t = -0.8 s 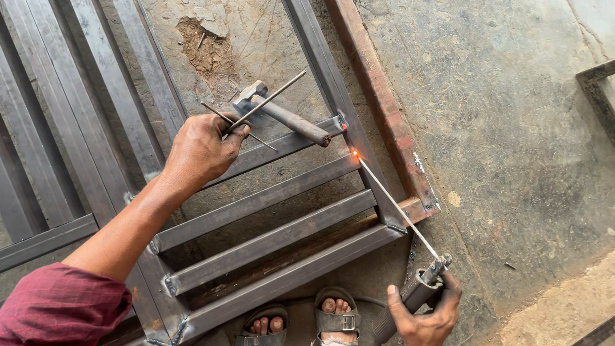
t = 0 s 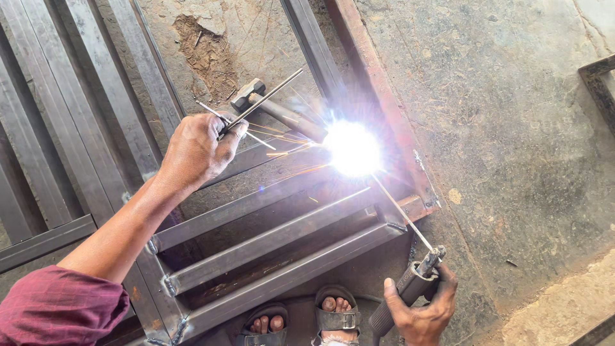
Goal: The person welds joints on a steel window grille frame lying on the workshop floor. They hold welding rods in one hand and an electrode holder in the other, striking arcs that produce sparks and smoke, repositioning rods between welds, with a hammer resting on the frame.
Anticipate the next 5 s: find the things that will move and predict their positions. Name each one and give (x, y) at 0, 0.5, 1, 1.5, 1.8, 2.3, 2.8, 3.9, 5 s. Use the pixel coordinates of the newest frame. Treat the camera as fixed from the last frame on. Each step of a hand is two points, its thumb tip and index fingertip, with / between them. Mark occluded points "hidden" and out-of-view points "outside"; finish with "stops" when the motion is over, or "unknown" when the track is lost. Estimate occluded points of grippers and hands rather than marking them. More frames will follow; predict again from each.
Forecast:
black electrode holder with electrode: (418, 281) (419, 279) (417, 275) (419, 279) (418, 277) (421, 279) (419, 275) (406, 272) (409, 277)
right hand: (389, 283)/(435, 262) (391, 281)/(435, 264) (388, 278)/(434, 259) (388, 280)/(429, 262) (389, 280)/(435, 261) (392, 281)/(438, 263) (389, 279)/(435, 259) (380, 275)/(424, 255) (383, 280)/(427, 261)

